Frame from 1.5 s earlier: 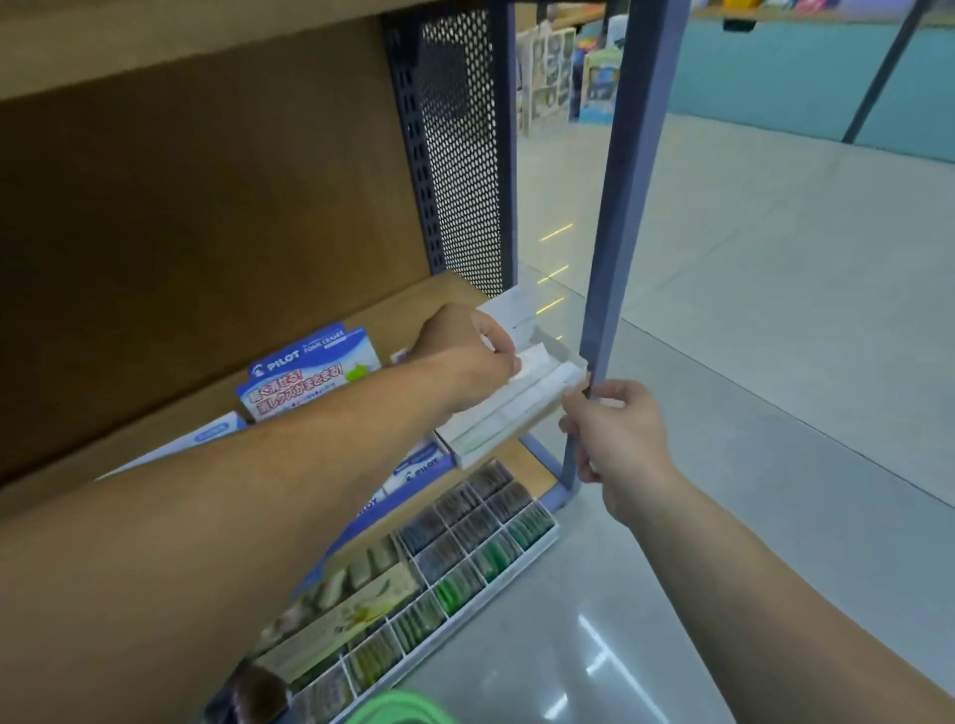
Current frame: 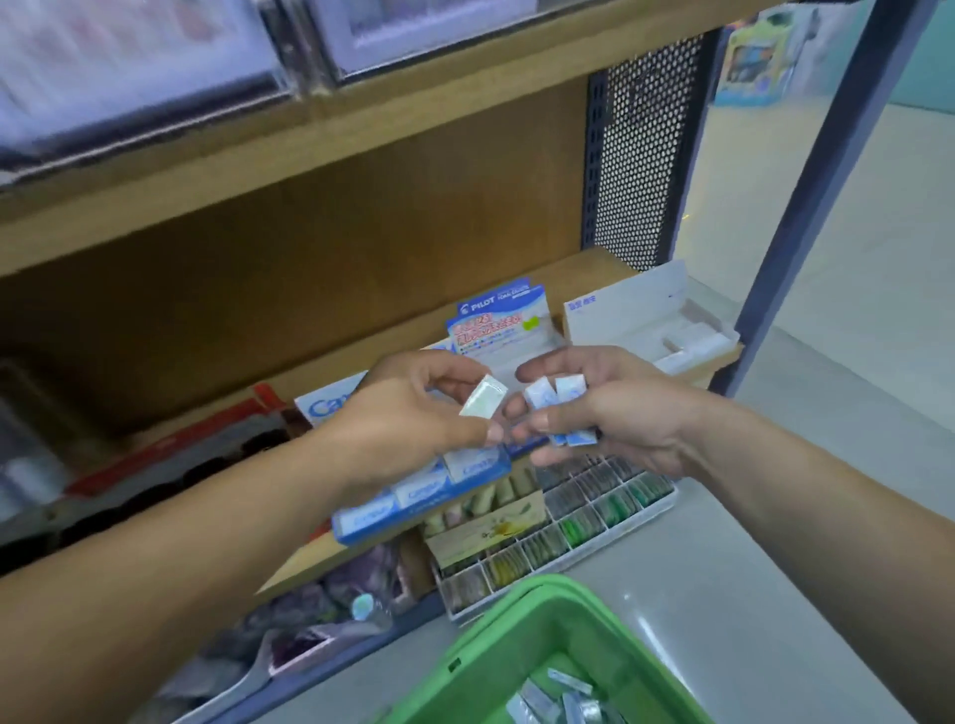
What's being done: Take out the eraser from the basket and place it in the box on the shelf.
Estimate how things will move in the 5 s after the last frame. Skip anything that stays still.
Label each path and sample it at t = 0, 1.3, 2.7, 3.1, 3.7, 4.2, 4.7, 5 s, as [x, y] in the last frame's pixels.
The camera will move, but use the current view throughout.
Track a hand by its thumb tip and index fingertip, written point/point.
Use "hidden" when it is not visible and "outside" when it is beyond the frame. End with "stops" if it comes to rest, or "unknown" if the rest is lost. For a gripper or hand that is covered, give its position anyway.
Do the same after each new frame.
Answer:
white wrapped eraser: [483, 397] [350, 414] [572, 376] hidden hidden hidden hidden hidden
blue and white Campus eraser: [540, 394] [413, 418] hidden hidden hidden hidden hidden hidden
blue and white Campus eraser: [575, 409] hidden [651, 385] [712, 366] [677, 360] [467, 406] [369, 430] [367, 452]
left hand: [506, 436]/[495, 394] [353, 433]/[368, 388] [566, 372]/[561, 355] [651, 338]/[636, 336] [629, 336]/[652, 324] [470, 397]/[465, 373] [361, 418]/[345, 425] [353, 439]/[334, 460]
right hand: [531, 429]/[518, 384] [427, 426]/[428, 411] [612, 354]/[599, 363] [700, 359]/[716, 341] [706, 349]/[699, 350] [531, 389]/[523, 381] [392, 483]/[387, 412] [384, 498]/[385, 430]

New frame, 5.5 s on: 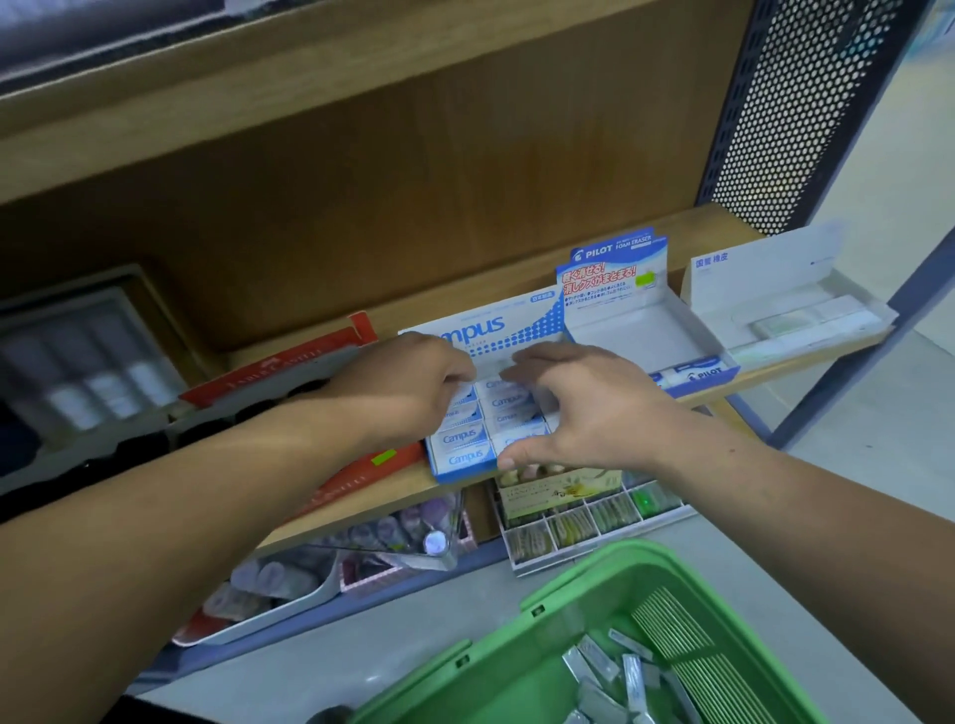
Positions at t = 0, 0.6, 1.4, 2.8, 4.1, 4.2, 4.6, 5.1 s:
blue and white Pilot eraser: hidden hidden hidden outside [621, 512] [607, 501] [557, 468] [508, 458]
blue and white Pilot eraser: hidden hidden hidden hidden [496, 621] [504, 618] [497, 582] [456, 543]
left hand: [450, 375]/[459, 390] outside/[591, 686] outside/[599, 710] outside/[586, 723] [578, 560]/[589, 520] [591, 533]/[598, 503] [597, 484]/[570, 486] [562, 444]/[577, 429]
right hand: [496, 457]/[502, 371] outside/[628, 682] outside/[637, 709] [606, 703]/[591, 659] [595, 441]/[601, 435] [587, 438]/[585, 425] [586, 417]/[576, 413] [590, 437]/[584, 429]

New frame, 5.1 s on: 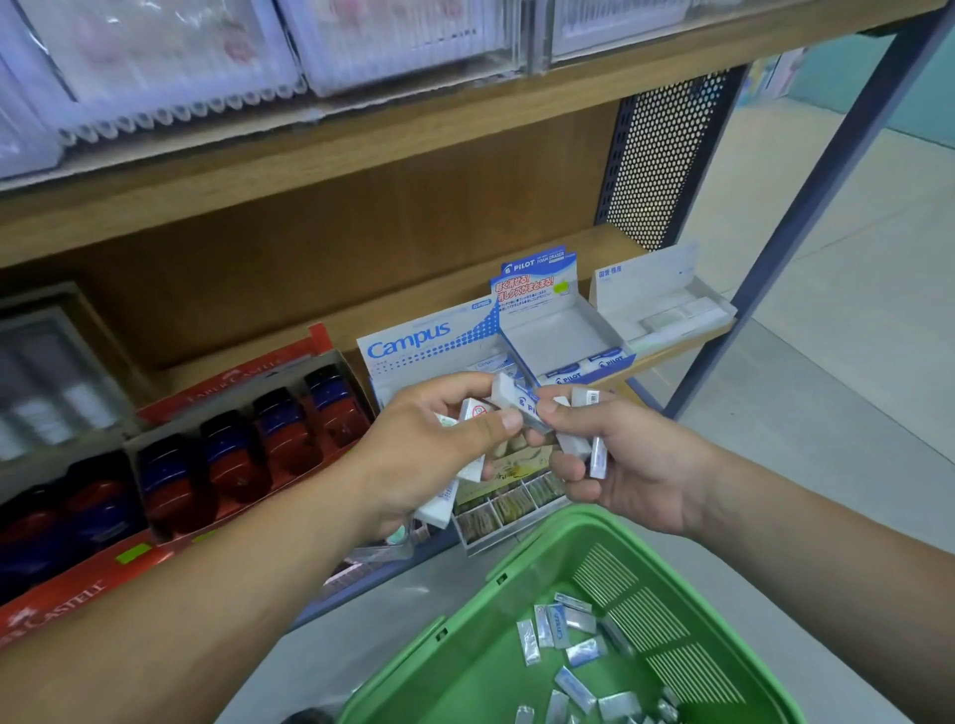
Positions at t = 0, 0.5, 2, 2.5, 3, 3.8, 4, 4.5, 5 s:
blue and white Pilot eraser: [518, 400] [544, 406] hidden hidden hidden [595, 349] stops
blue and white Pilot eraser: [473, 433] [491, 419] [574, 348] [501, 339] [498, 342] [545, 335] [562, 351] [561, 366] hidden
blue and white Pilot eraser: [437, 505] [461, 498] [562, 371] [499, 376] [457, 368] hidden hidden hidden [524, 350]
white wrapped eraser: [595, 436] [606, 378] [627, 317] [555, 331] [569, 333] [615, 303] [619, 330] [615, 330] [582, 342]
left hand: [515, 417]/[524, 405] [530, 415]/[528, 400] [600, 300]/[594, 324] [500, 308]/[513, 317] [474, 350]/[476, 331] [529, 338]/[515, 335] [547, 346]/[547, 339] [545, 340]/[548, 342] [481, 315]/[491, 311]
right hand: [533, 412]/[528, 407] [560, 400]/[558, 388] [590, 341]/[589, 325] [505, 337]/[512, 332] [524, 344]/[514, 325] [596, 318]/[606, 326] [588, 358]/[605, 350] [581, 357]/[588, 341] [541, 362]/[534, 339]

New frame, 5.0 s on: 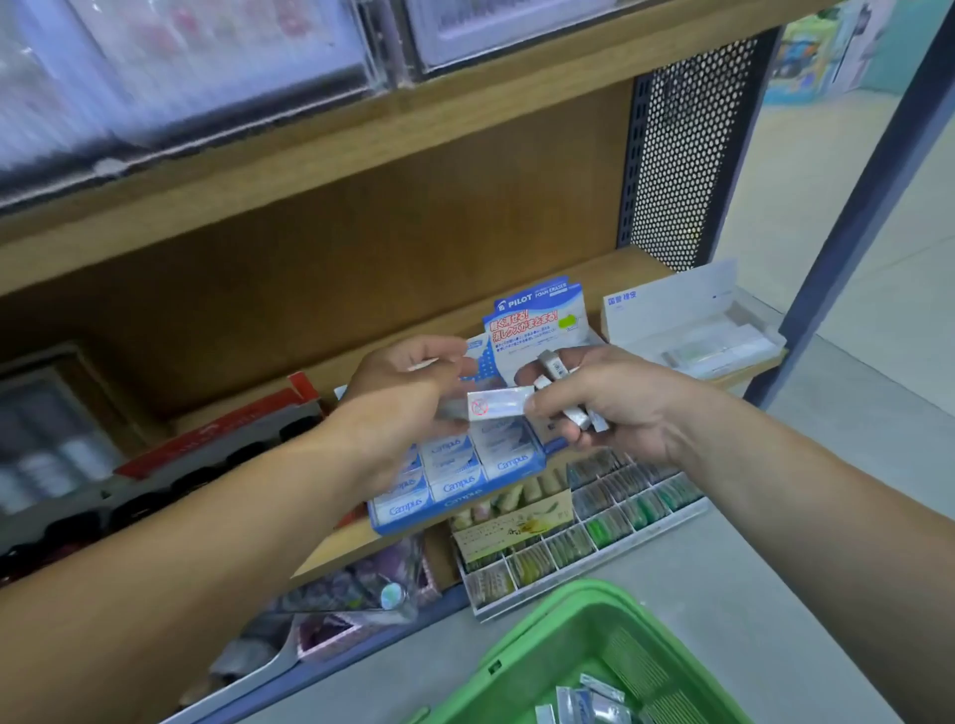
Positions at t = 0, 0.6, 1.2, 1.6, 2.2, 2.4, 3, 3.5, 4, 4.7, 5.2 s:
blue and white Pilot eraser: [497, 403] [463, 410] [488, 388] [579, 355] [600, 378] [600, 378] [600, 378] [600, 378] [600, 378] hidden hidden
white wrapped eraser: hidden [396, 393] [447, 393] [503, 374] [572, 350] [557, 353] [506, 370] [636, 331] [661, 360] hidden hidden
white wrapped eraser: hidden hidden hidden hidden hidden hidden [577, 402] [708, 390] [723, 384] [625, 374] [455, 398]
white wrapped eraser: [573, 390] [539, 381] [534, 386] [658, 358] [672, 361] [656, 371] [608, 409] [733, 404] [703, 389] [659, 368] [571, 384]
left hand: [457, 361]/[470, 356] [441, 407]/[440, 387] [497, 402]/[483, 376] [564, 344]/[567, 335] [592, 357]/[595, 342] [568, 315]/[564, 334] [505, 382]/[517, 365] [638, 351]/[625, 328] [657, 354]/[647, 353] [612, 360]/[603, 346] [442, 395]/[448, 387]
right hand: [525, 413]/[517, 387] [493, 385]/[494, 378] [478, 379]/[475, 371] [618, 364]/[609, 351] [646, 361]/[637, 337] [619, 369]/[611, 353] [529, 394]/[519, 384] [671, 384]/[666, 375] [692, 379]/[694, 358] [624, 413]/[604, 374] [505, 393]/[519, 374]

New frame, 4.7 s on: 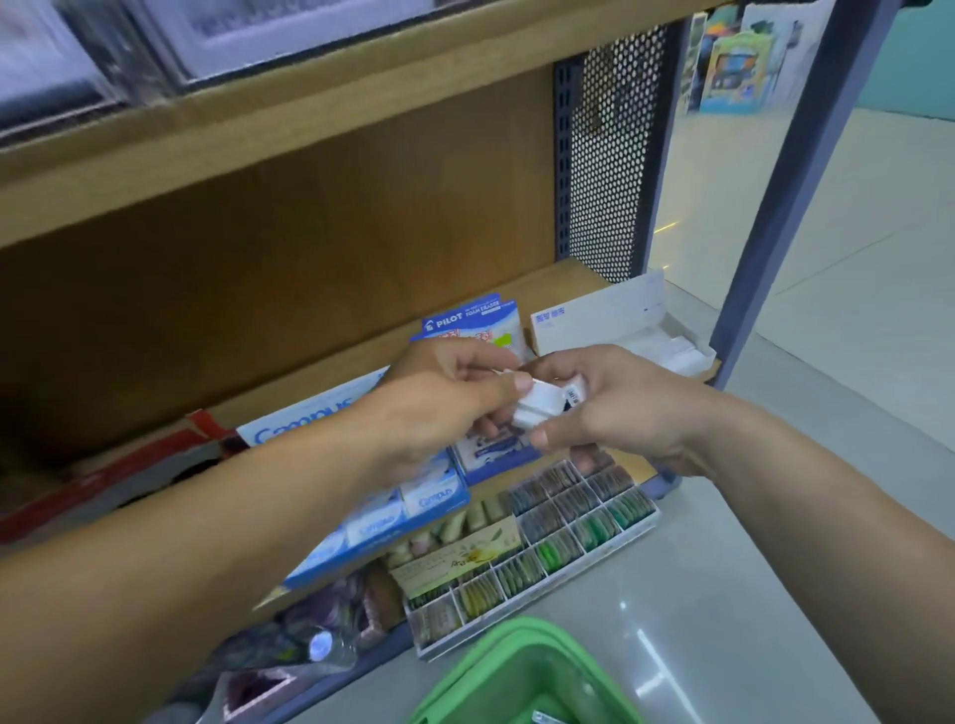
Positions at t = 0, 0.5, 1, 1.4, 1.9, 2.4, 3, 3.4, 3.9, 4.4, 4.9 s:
white wrapped eraser: [539, 400] [352, 437] [328, 445] [357, 444] [324, 478] [305, 495] [338, 413] [408, 396] [378, 441] [353, 435] [334, 447]
white wrapped eraser: hidden [427, 425] [402, 413] [419, 416] [377, 442] [372, 435] [398, 426] [471, 411] [439, 477] [408, 477] [383, 498]
white wrapped eraser: [573, 393] [479, 414] [475, 409] [488, 413] [432, 411] [449, 392] [475, 388] [520, 386] [481, 424] [426, 411] [414, 424]
left hand: [524, 385]/[518, 370] [338, 434]/[344, 425] [338, 440]/[348, 420] [343, 438]/[348, 414] [343, 439]/[359, 446] [356, 447]/[360, 442] [394, 418]/[385, 409] [461, 404]/[453, 394] [450, 425]/[447, 461] [421, 422]/[407, 454] [401, 437]/[391, 446]
right hand: [538, 442]/[518, 401] [404, 429]/[425, 406] [412, 434]/[406, 406] [432, 454]/[425, 419] [383, 463]/[402, 436] [390, 442]/[394, 409] [471, 409]/[435, 380] [525, 408]/[490, 382] [499, 452]/[476, 383] [442, 419]/[429, 406] [439, 447]/[426, 380]

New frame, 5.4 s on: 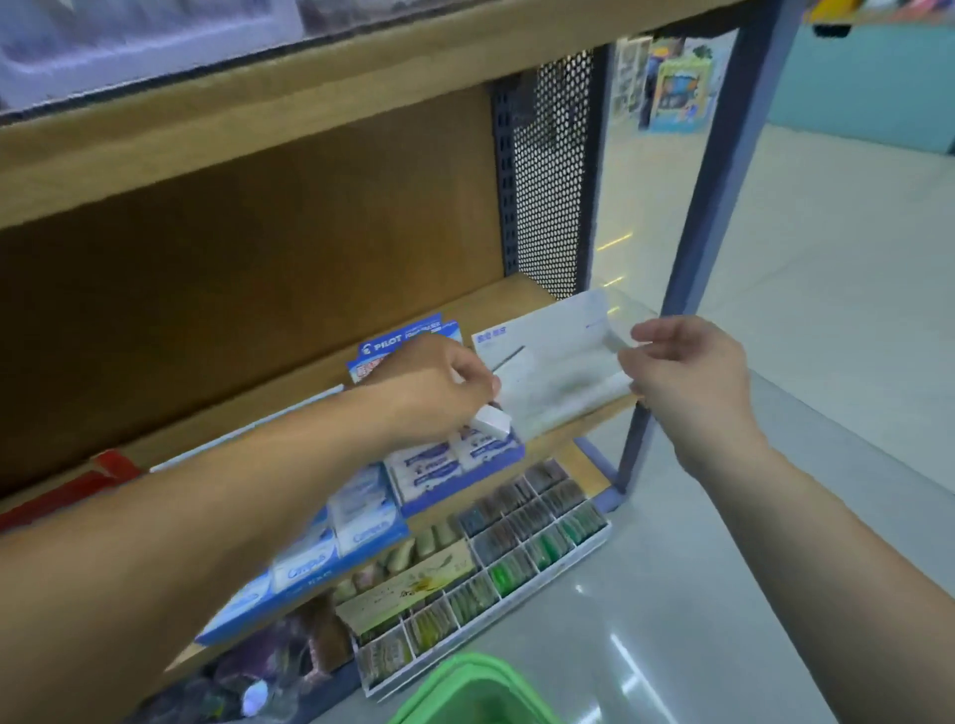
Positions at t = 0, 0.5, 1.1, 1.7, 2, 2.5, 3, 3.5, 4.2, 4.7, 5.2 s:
white wrapped eraser: hidden hidden hidden hidden [521, 340] [529, 352] [534, 381] [529, 355] [463, 374] [502, 352] [526, 385]
white wrapped eraser: [489, 421] [580, 376] [586, 378] [595, 357] [556, 358] [566, 363] hidden hidden hidden hidden hidden
white wrapped eraser: [506, 363] [601, 351] [601, 350] [601, 350] [601, 350] hidden hidden hidden hidden hidden hidden
left hand: [502, 375]/[490, 399] [587, 339]/[579, 355] [589, 347]/[596, 345] [584, 350]/[591, 348] [547, 352]/[541, 349] [546, 366]/[553, 335] [544, 373]/[551, 344] [509, 356]/[517, 347] [440, 397]/[439, 363] [489, 359]/[492, 340] [507, 371]/[524, 366]
right hand: [629, 359]/[630, 338] [637, 373]/[648, 367] [637, 370]/[647, 363] [616, 368]/[602, 356] [634, 359]/[629, 345] [616, 365]/[625, 347] [551, 358]/[543, 360] [553, 360]/[551, 354] [498, 399]/[485, 356] [580, 365]/[574, 344] [575, 397]/[580, 354]

